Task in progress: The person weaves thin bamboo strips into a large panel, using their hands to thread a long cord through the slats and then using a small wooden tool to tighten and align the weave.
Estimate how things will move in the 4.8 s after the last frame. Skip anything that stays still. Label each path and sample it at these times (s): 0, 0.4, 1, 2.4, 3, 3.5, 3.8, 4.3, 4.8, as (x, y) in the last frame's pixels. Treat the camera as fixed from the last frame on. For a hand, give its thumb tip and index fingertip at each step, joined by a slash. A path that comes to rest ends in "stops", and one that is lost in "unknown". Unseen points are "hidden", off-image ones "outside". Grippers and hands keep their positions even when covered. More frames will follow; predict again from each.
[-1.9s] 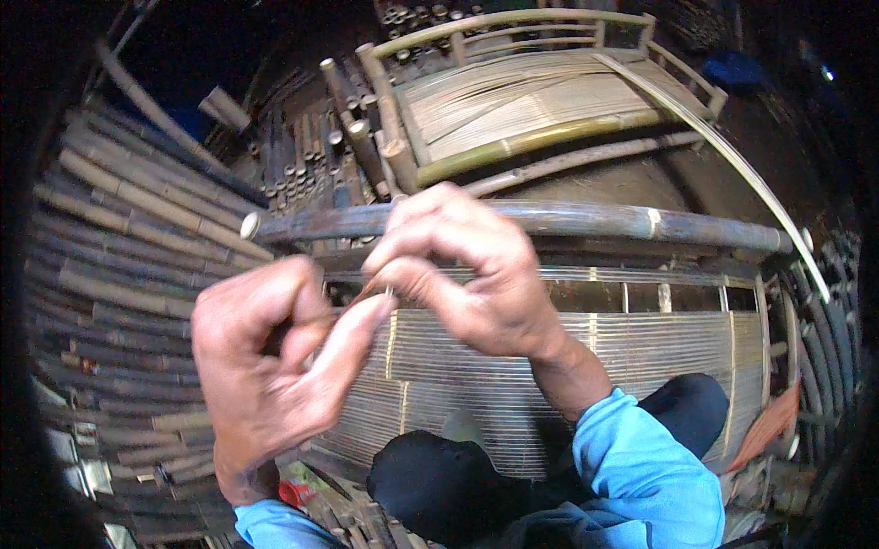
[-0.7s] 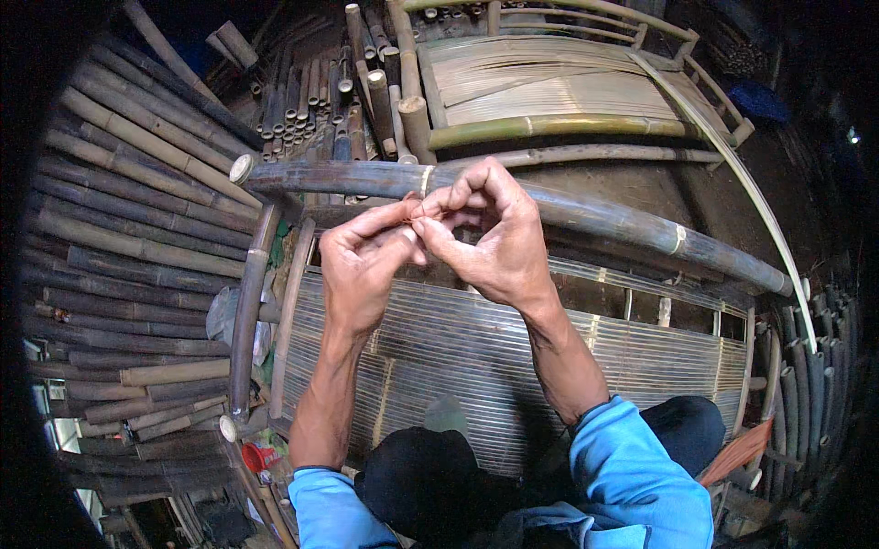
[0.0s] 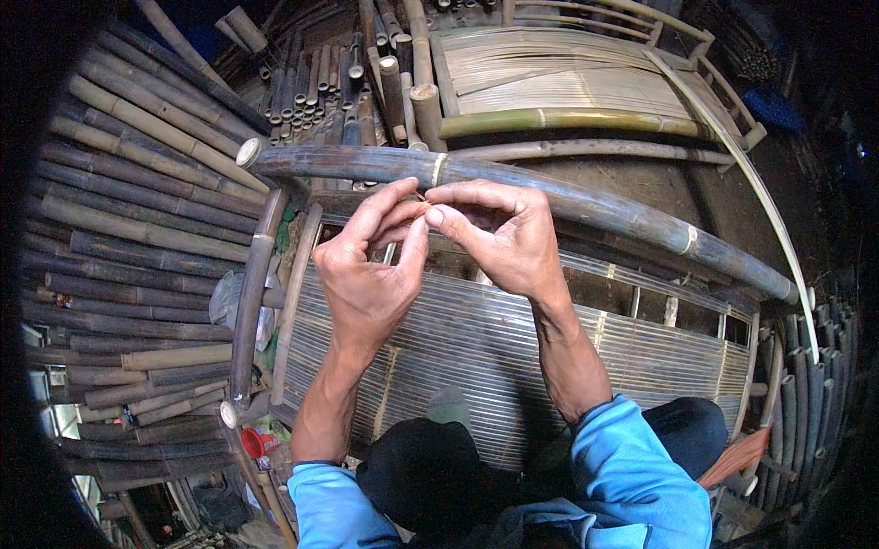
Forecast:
thin orange cord: (420, 199) (427, 213) (425, 196) (244, 377) (358, 270) (362, 279) (361, 303) (230, 331) (389, 262)
left hand: (421, 218)/(406, 175) (410, 205)/(390, 172) (409, 221)/(414, 200) (193, 372)/(206, 373) (355, 249)/(349, 242) (364, 283)/(356, 270) (358, 299)/(355, 307) (136, 343)/(140, 330) (380, 253)/(381, 250)
right hand: (437, 211)/(433, 200) (440, 211)/(436, 183) (447, 201)/(438, 192) (442, 208)/(440, 197) (436, 268)/(446, 270) (436, 276)/(448, 284) (434, 276)/(446, 282) (432, 268)/(439, 274) (402, 260)/(403, 251)

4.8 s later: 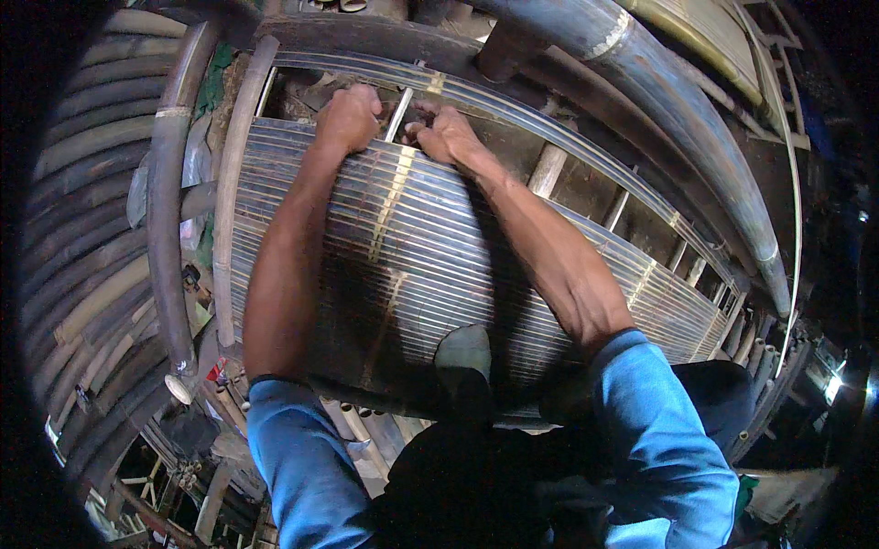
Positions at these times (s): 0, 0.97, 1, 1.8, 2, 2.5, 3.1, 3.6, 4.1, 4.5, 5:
thin orange cord: (385, 126) (555, 242) (478, 153) (315, 207) (367, 197) (757, 262) (494, 238) (508, 195) (415, 315) (136, 275) (344, 161)
left hand: (371, 113)/(372, 106) (377, 124)/(361, 67) (392, 129)/(369, 67) (253, 232)/(238, 248) (268, 300)/(283, 362) unknown
right hand: (406, 126)/(405, 110) (553, 171)/(511, 129) (541, 184)/(496, 140) (453, 136)/(441, 132) (452, 132)/(439, 121) (847, 351)/(780, 416) (680, 132)/(620, 140) unknown

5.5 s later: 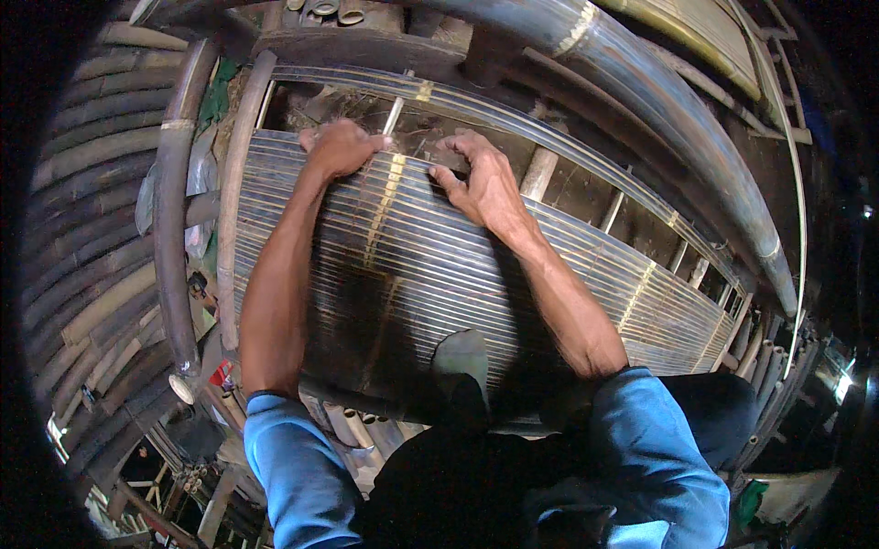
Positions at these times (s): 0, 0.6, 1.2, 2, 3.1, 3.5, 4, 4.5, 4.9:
thin orange cord: (368, 178) (368, 165) (383, 149) (359, 182) (112, 233) (229, 268) (336, 172) (144, 306) (318, 168)
left hand: (388, 137)/(363, 147) (365, 133)/(353, 130) (371, 146)/(355, 125) (302, 262)/(289, 245) unknown
right hand: (440, 168)/(445, 144) (437, 156)/(442, 147) (436, 150)/(438, 147) (411, 163)/(417, 129) (544, 0)/outside (451, 158)/(450, 150) (466, 157)/(469, 160) (458, 155)/(459, 156) (415, 141)/(417, 136)

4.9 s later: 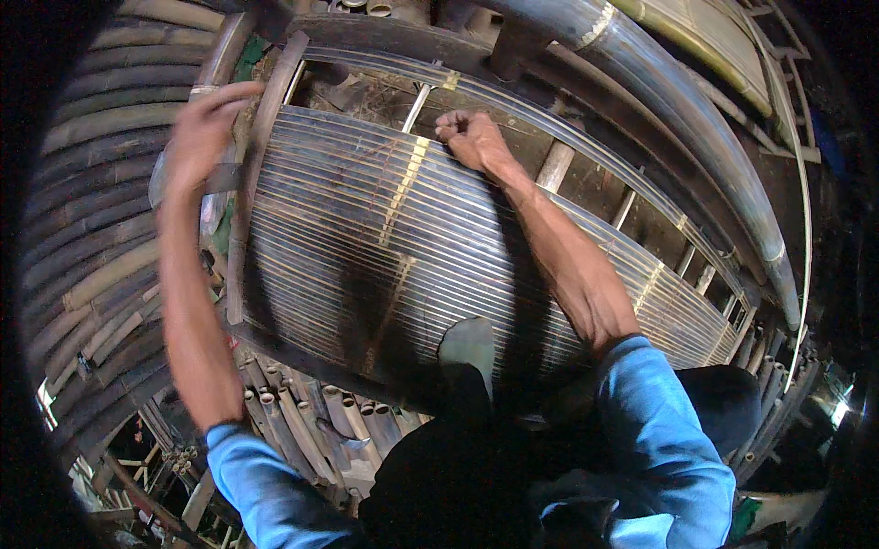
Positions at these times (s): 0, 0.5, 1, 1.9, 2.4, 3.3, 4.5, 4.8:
thin orange cord: (343, 144) (396, 136) (432, 132) (301, 197) (382, 151) (336, 143) (305, 160) (295, 164)
long thin bamboo slat: hidden hidden hidden hidden hidden (563, 145) (543, 151) (548, 134)
left hand: (235, 108)/(251, 87) (397, 109)/(398, 100) (414, 148)/(420, 93) (224, 279)/(210, 274) (381, 166)/(371, 164) (252, 153)/(262, 173) (183, 216)/(193, 231) (157, 241)/(166, 251)
right hand: (438, 129)/(439, 125) (424, 122)/(420, 125) (461, 132)/(449, 136) (469, 153)/(474, 164) (464, 153)/(474, 160) (527, 134)/(530, 111) (524, 147)/(526, 148) (531, 126)/(537, 122)

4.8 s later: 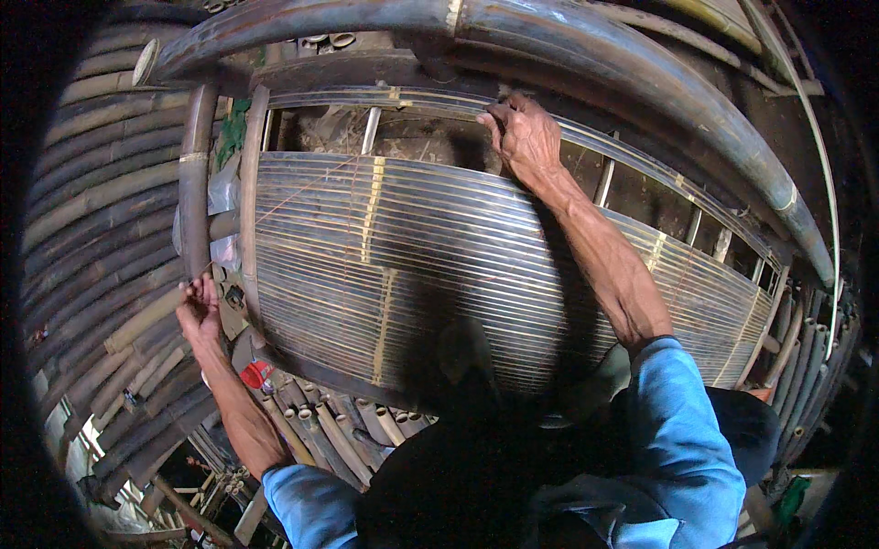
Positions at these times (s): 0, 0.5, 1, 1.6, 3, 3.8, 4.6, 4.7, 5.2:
thin orange cord: hidden hidden (567, 218) (530, 201) (586, 209) (575, 180) (505, 229) (560, 223) (557, 224)
long thin bamboo slat: (511, 121) (510, 128) (570, 145) stops
left hand: (180, 284)/(189, 291) (309, 208)/(302, 210) (556, 230)/(552, 224) (372, 161)/(384, 172) (560, 167)/(571, 146) (351, 182)/(324, 191) (423, 228)/(403, 229) (553, 226)/(536, 208) (529, 243)/(522, 269)
right hand: (482, 118)/(491, 112) (504, 117)/(510, 107) (634, 221)/(636, 221) (633, 220)/(637, 217) (672, 217)/(657, 208) (702, 209)/(693, 206) (616, 201)/(617, 211) stops

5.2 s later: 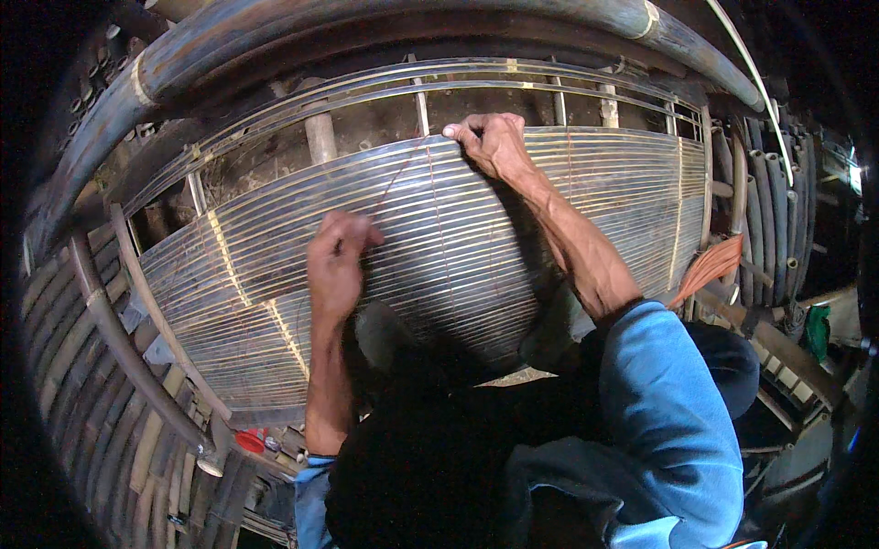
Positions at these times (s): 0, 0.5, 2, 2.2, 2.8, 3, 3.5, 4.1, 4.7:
thin orange cord: hidden hidden (215, 253) (215, 253) (206, 249) (203, 247) (196, 244) (131, 360) (207, 188)
thin orange cord: (396, 178) (387, 198) hidden hidden (423, 166) hidden hidden hidden hidden
long thin bamboo slat: (374, 96) (374, 96) (343, 135) (351, 124) (373, 147) (372, 145) (354, 145) (332, 152) (341, 152)
left hand: (356, 219)/(366, 245) (296, 278)/(324, 313) (174, 219)/(144, 212) (173, 200)/(159, 196) (184, 226)/(175, 220) (185, 228)/(171, 220) (193, 251)/(188, 250) (115, 421)/(117, 411) (193, 186)/(197, 178)
right hand: (446, 129)/(459, 137) (427, 158)/(431, 134) (307, 154)/(325, 138) (307, 143)/(332, 134) (304, 169)/(318, 153) (305, 162)/(320, 156) (293, 169)/(308, 161) (260, 170)/(276, 159) (225, 177)/(230, 160)

